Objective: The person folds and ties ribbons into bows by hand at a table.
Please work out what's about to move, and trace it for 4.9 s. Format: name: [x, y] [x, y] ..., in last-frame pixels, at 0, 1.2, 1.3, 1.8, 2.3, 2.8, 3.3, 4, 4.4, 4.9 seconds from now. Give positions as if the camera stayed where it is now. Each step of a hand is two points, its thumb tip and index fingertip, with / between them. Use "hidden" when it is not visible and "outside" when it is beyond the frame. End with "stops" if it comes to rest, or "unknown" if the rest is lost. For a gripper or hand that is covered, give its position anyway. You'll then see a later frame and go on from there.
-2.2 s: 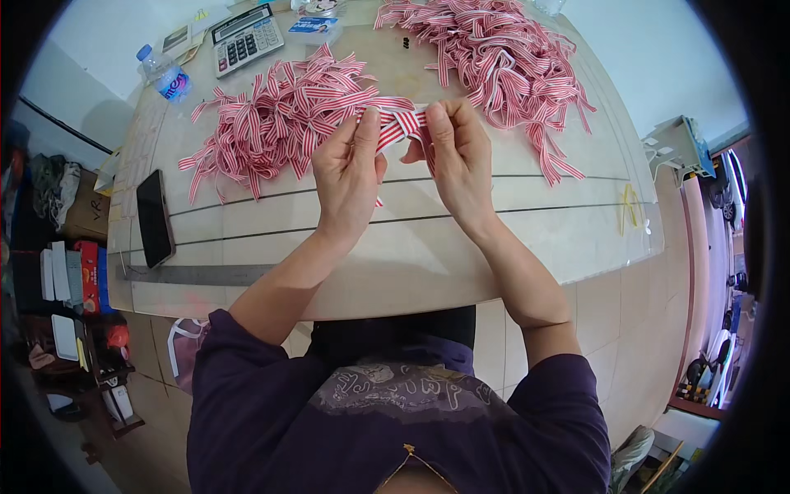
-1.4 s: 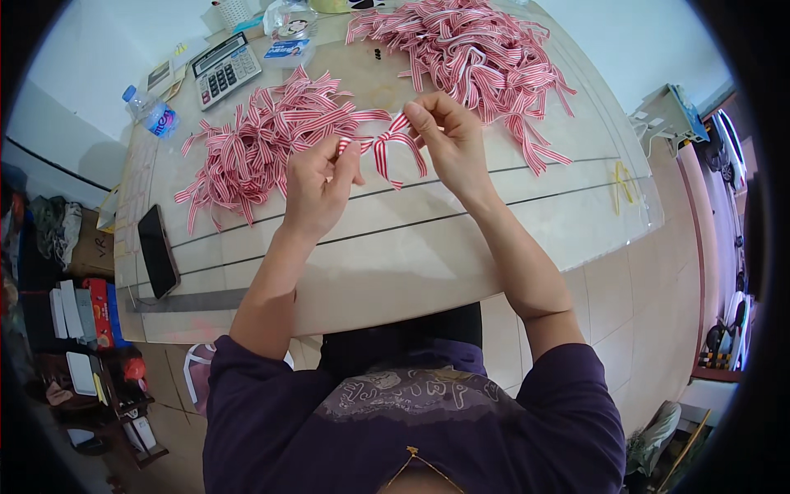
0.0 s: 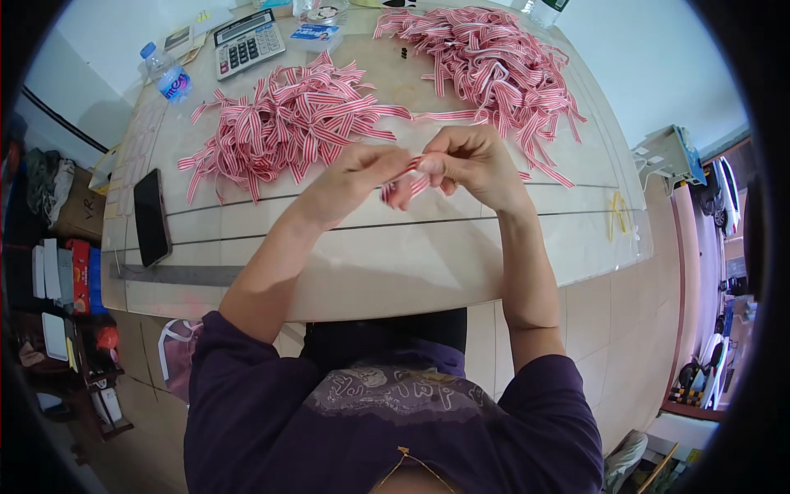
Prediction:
red and white striped ribbon: [407, 177] [429, 135] [435, 139] [461, 143] [478, 152] [462, 158] [458, 151] [469, 156] [470, 158] [451, 153]
left hand: [396, 159]/[414, 170] [367, 110]/[391, 110] [378, 117]/[400, 114] [448, 158]/[459, 150] [471, 162]/[465, 125] [455, 172]/[460, 154] [455, 160]/[457, 149] [469, 166]/[471, 144] [451, 163]/[453, 148] [437, 161]/[436, 136]
right hand: [417, 170]/[416, 172] [469, 154]/[451, 171] [492, 132]/[466, 142] [470, 138]/[458, 135] [484, 148]/[478, 150] [470, 154]/[466, 152] [471, 167]/[465, 182] [481, 149]/[477, 141] [482, 149]/[478, 136] [459, 155]/[458, 144]

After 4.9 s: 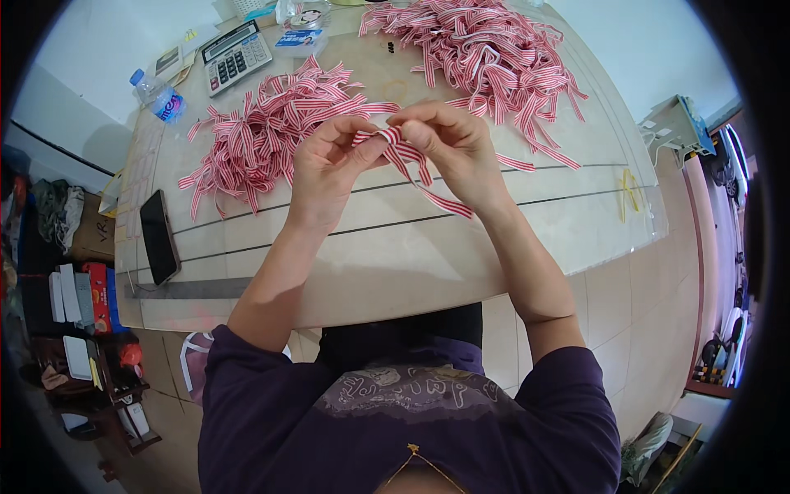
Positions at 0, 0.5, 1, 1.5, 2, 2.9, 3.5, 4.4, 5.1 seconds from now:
red and white striped ribbon: [391, 138] [343, 152] [350, 161] [353, 139] [357, 137] [406, 136] [429, 146] [437, 138] [472, 147]
left hand: [379, 148]/[375, 121] [347, 153]/[336, 137] [354, 159]/[350, 143] [354, 140]/[360, 131] [339, 135]/[351, 138] [380, 143]/[389, 143] [408, 150]/[417, 143] [410, 147]/[422, 136] [465, 184]/[469, 181]
right hand: [397, 140]/[395, 127] [354, 164]/[354, 158] [370, 158]/[368, 159] [379, 139]/[377, 136] [371, 129]/[372, 135] [426, 110]/[422, 121] [427, 145]/[430, 146] [451, 118]/[447, 127] [467, 115]/[464, 121]

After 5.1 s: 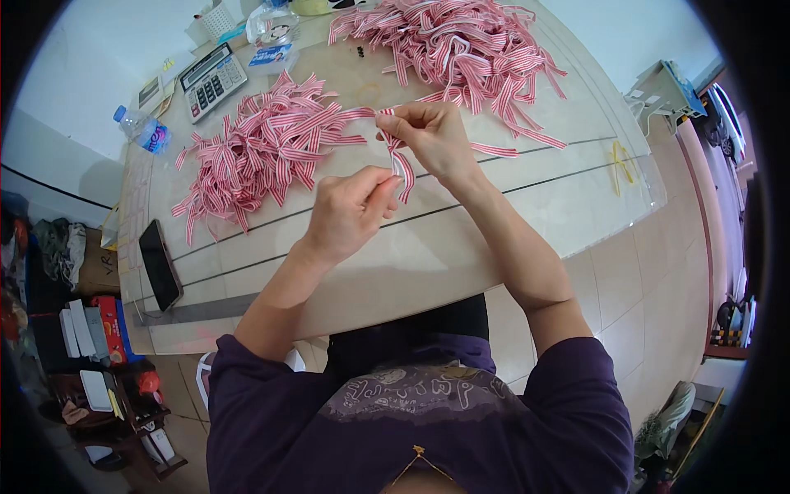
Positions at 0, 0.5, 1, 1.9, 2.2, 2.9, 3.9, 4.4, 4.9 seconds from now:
red and white striped ribbon: [432, 98] [415, 108] [350, 161] [368, 154] [363, 145] [366, 164] [351, 148] [357, 149] [351, 152]
left hand: [390, 187]/[394, 184] [272, 130]/[275, 116] [261, 152]/[287, 181] [273, 159]/[292, 146] [312, 167]/[324, 141] [327, 167]/[330, 148] [295, 165]/[290, 141] [279, 170]/[277, 153] [281, 169]/[277, 153]
right hand: [384, 116]/[385, 123] [385, 146]/[385, 150] [349, 178]/[344, 177] [340, 139]/[339, 148] [330, 151]/[329, 150] [350, 140]/[351, 158] [309, 155]/[309, 165] [295, 163]/[296, 170] [296, 169]/[297, 171]

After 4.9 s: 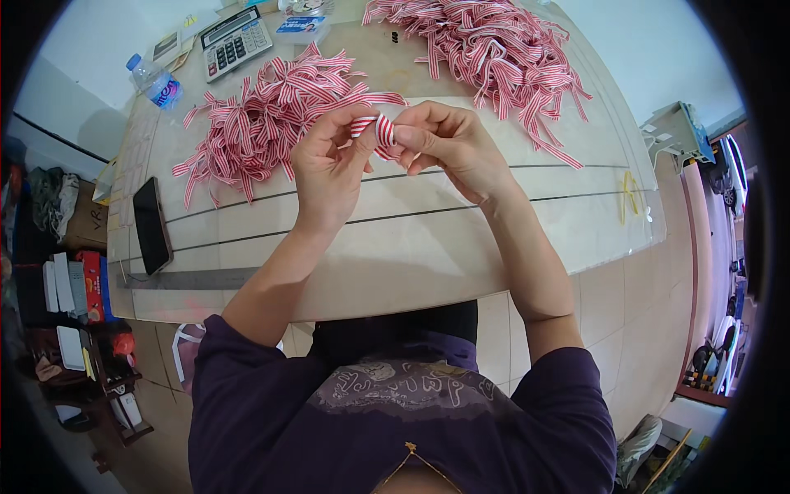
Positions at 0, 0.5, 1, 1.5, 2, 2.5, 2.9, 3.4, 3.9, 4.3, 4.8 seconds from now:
red and white striped ribbon: [383, 131] [394, 127] [401, 126] [378, 129] [385, 117] [378, 119] [381, 118] [397, 116] [403, 112] [412, 133] [420, 136]
left hand: [374, 132]/[372, 112] [381, 128]/[377, 107] [392, 126]/[391, 104] [371, 132]/[371, 112] [349, 113]/[362, 112] [348, 107]/[368, 121] [359, 114]/[376, 126] [383, 120]/[395, 126] [355, 112]/[383, 130] [378, 102]/[407, 112] [413, 135]/[421, 139]
right hand: [399, 135]/[396, 138] [408, 132]/[405, 132] [414, 135]/[412, 132] [396, 136]/[396, 128] [407, 106]/[407, 106] [401, 112]/[401, 113] [410, 105]/[406, 108] [410, 104]/[409, 115] [433, 95]/[430, 113] [441, 96]/[437, 113] [436, 107]/[434, 124]

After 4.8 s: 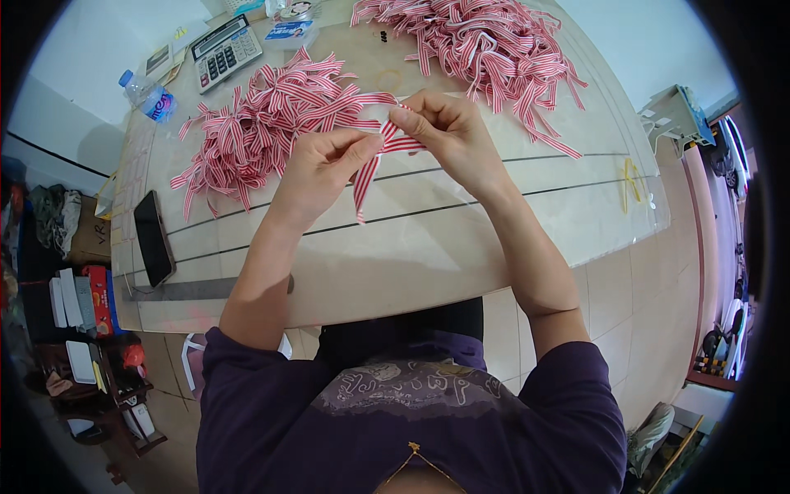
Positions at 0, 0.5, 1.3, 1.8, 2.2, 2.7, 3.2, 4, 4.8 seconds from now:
red and white striped ribbon: [381, 143] [396, 142] [434, 112] hidden hidden hidden hidden hidden hidden
red and white striped ribbon: hidden hidden hidden [448, 100] [336, 202] [304, 128] [347, 110] [342, 104] [331, 121]
left hand: [375, 143]/[385, 146] [386, 154]/[384, 160] [428, 134]/[408, 159] [348, 115]/[348, 89] [311, 171]/[333, 220] [289, 139]/[307, 170] [277, 133]/[264, 79] [231, 91]/[252, 96] [248, 112]/[284, 103]
right hand: [394, 111]/[397, 129] [407, 111]/[413, 132] [514, 99]/[517, 103] [453, 109]/[448, 107] [367, 199]/[361, 190] [362, 166]/[349, 155] [415, 133]/[401, 163] [451, 158]/[424, 163] [416, 109]/[392, 122]

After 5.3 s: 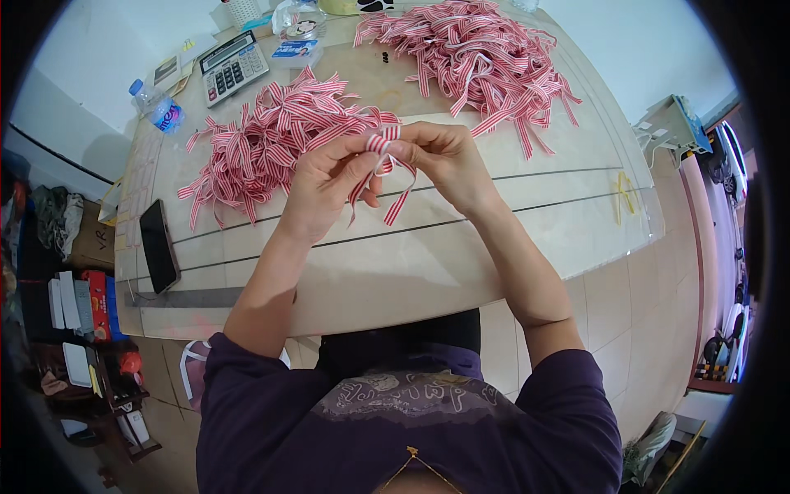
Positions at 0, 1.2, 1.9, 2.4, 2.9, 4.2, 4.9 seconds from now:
red and white striped ribbon: [381, 144] [386, 160] [388, 166] [375, 148] [331, 160] [335, 152] [339, 156]
left hand: [371, 158]/[378, 137] [376, 168]/[382, 160] [386, 169]/[392, 155] [371, 154]/[373, 131] [326, 168]/[325, 149] [307, 152]/[324, 140] [320, 153]/[339, 150]
right hand: [393, 150]/[384, 152] [401, 158]/[391, 152] [397, 142]/[389, 151] [386, 141]/[384, 144] [340, 173]/[340, 165] [349, 157]/[348, 153] [349, 144]/[347, 149]

